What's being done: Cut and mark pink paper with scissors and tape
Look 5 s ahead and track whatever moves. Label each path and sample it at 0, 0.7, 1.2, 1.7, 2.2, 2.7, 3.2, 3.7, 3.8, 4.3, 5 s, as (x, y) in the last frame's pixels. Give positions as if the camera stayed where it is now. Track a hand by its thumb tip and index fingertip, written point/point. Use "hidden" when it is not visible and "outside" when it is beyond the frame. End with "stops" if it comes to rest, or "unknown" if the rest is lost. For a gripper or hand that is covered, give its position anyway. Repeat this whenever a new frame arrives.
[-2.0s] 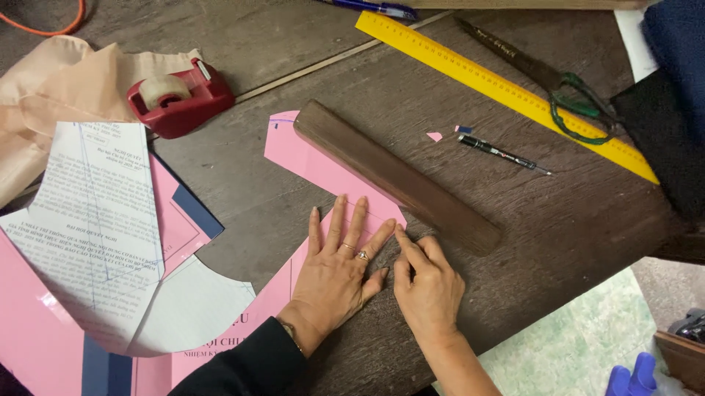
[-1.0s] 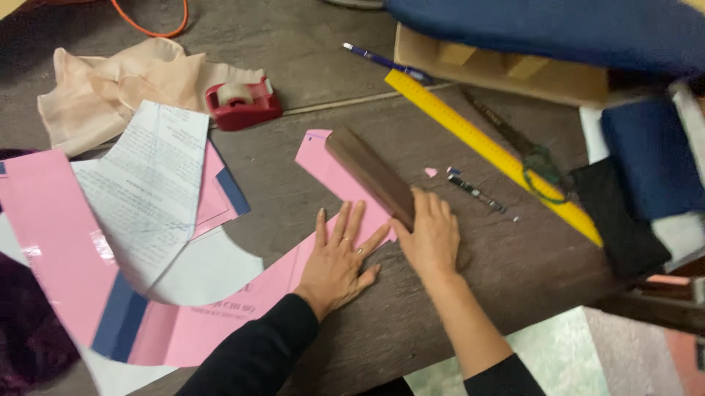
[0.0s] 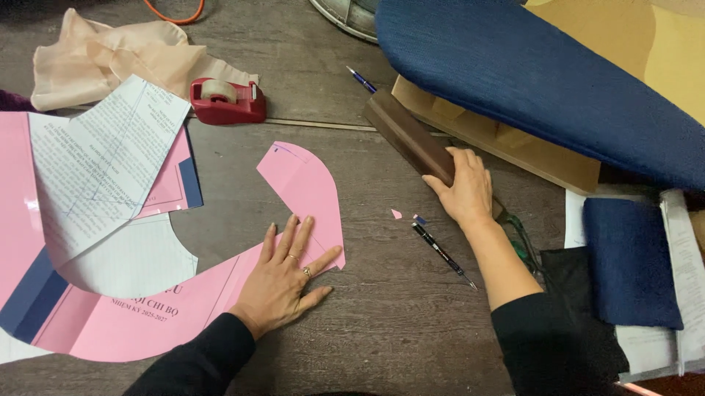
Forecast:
long curved pink paper pattern: (226, 284) (226, 284) (226, 284) (245, 281) (251, 274) (260, 275) (257, 271) (254, 268) (253, 268) (255, 270) (246, 281)
left hand: (332, 289)/(342, 247) (292, 286)/(301, 243) outside (78, 287)/(63, 270) (117, 313)/(110, 300) (122, 315)/(128, 292) (179, 307)/(128, 280) (184, 303)/(124, 274) (183, 303)/(124, 274) (185, 304)/(123, 276) (191, 310)/(126, 284)
right hand: (426, 175)/(448, 148) (450, 241)/(444, 229) (382, 242)/(373, 237) (335, 255)/(326, 248) (345, 232)/(328, 241) (360, 221)/(338, 232) (324, 243)/(330, 229) (322, 244)/(325, 238) (321, 244)/(325, 239) (319, 241)/(324, 235) (249, 307)/(233, 274)

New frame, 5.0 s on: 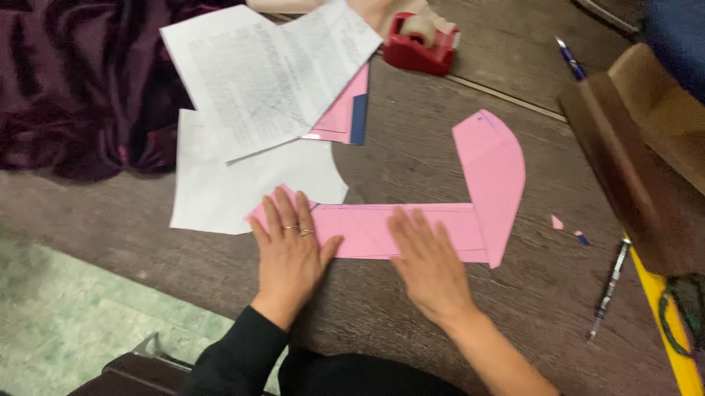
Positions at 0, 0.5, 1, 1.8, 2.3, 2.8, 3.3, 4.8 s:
long curved pink paper pattern: (380, 231) (382, 234) (422, 236) (379, 236) (386, 238) (373, 227) (381, 228) (384, 231)
black pen: (610, 287) (610, 287) (610, 287) (610, 287) (610, 287) (610, 287) (610, 287) (523, 248)
left hand: (341, 239)/(298, 195) (316, 234)/(302, 194) (324, 240)/(299, 192) (312, 239)/(289, 193) (316, 236)/(270, 193) (418, 250)/(416, 245) (405, 264)/(435, 251) (402, 275)/(465, 260)
right hand: (391, 257)/(387, 221) (408, 256)/(408, 220) (342, 260)/(343, 219) (392, 249)/(403, 209) (409, 250)/(422, 208) (416, 253)/(421, 208) (447, 262)/(446, 199) (509, 261)/(477, 241)

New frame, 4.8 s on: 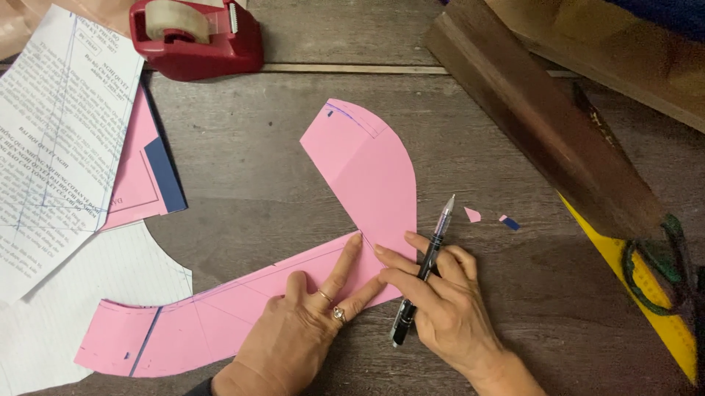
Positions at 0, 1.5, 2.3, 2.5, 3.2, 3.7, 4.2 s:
black pen: (424, 270) (433, 301) (427, 293) (433, 298) (459, 331) (467, 346) (471, 349)
right hand: (421, 279)/(378, 267) (407, 272)/(396, 264) (404, 264)/(392, 259) (406, 267)/(395, 263) (425, 299)/(417, 296) (432, 312)/(424, 309) (437, 317)/(428, 316)

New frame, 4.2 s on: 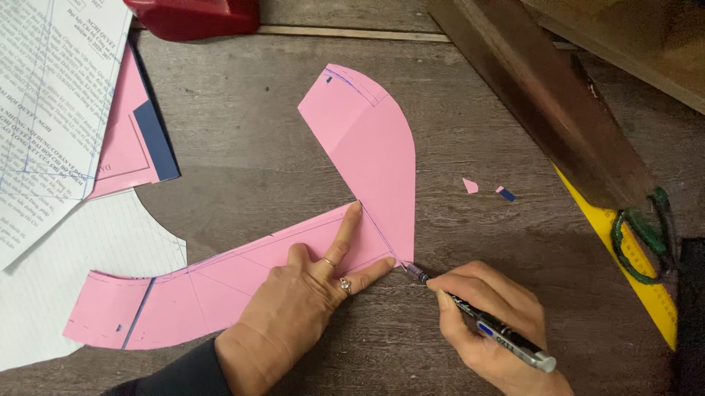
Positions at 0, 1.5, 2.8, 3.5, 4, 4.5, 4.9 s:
long curved pink paper pattern: (271, 257) (271, 257) (271, 257) (271, 257) (271, 257) (325, 225) (327, 224)
black pen: (477, 317) (543, 270) stops
large green-handled scissors: (644, 215) (644, 215) (523, 360) outside outside (498, 381) (496, 386)
left hand: (317, 282)/(393, 264) (289, 278)/(376, 265) (295, 283)/(374, 249) (357, 269)/(381, 244) (359, 274)/(380, 249) stops
right hand: (441, 289)/(432, 288) (584, 238)/(593, 257) (490, 342)/(495, 347) (552, 381)/outside outside outside outside

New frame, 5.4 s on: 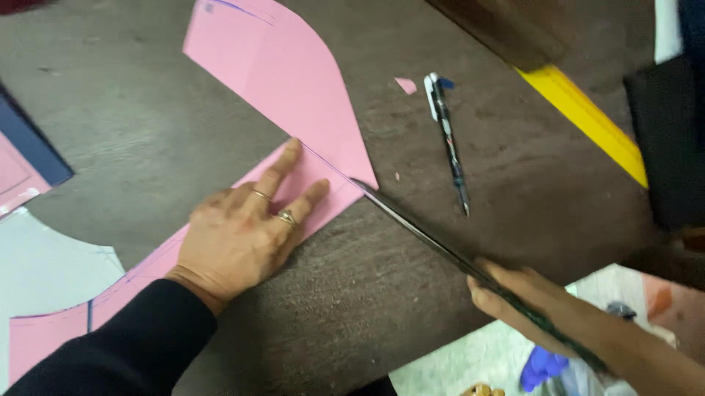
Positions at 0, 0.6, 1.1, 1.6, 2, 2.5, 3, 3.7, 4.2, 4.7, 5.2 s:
right hand: (473, 293)/(468, 297) (473, 296)/(461, 281) (474, 304)/(469, 282) (475, 303)/(464, 288) (472, 301)/(463, 298) (479, 307)/(475, 279) (471, 298)/(483, 320) (469, 296)/(457, 302) (465, 297)/(466, 310) (469, 297)/(485, 317) (467, 295)/(479, 315)

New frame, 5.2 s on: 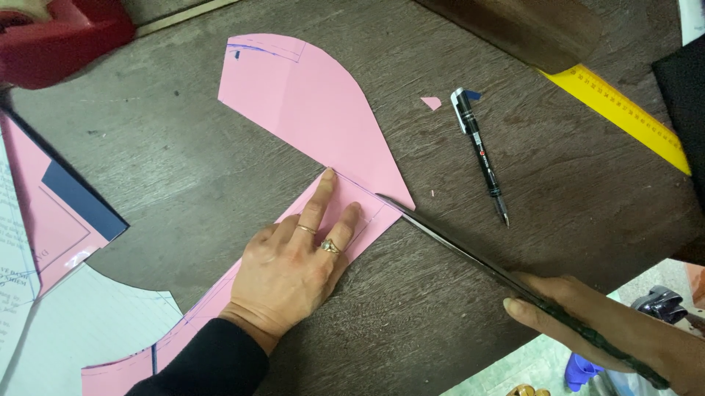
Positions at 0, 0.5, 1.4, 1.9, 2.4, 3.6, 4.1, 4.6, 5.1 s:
large green-handled scissors: (503, 277) (504, 278) (504, 277) (493, 268) (498, 270) (486, 265) (479, 260) (476, 257) (468, 257)
left hand: (351, 242)/(354, 207) (351, 241)/(354, 205) (354, 242)/(352, 205) (355, 242)/(348, 204) (353, 244)/(347, 200) (360, 255)/(343, 200) stops
right hand: (505, 305)/(519, 324) (505, 304)/(523, 327) (507, 305)/(518, 324) (496, 297)/(514, 313) (501, 297)/(520, 314) (491, 291)/(496, 304) (482, 286)/(490, 300) (479, 283)/(483, 294) (468, 279)/(483, 298)

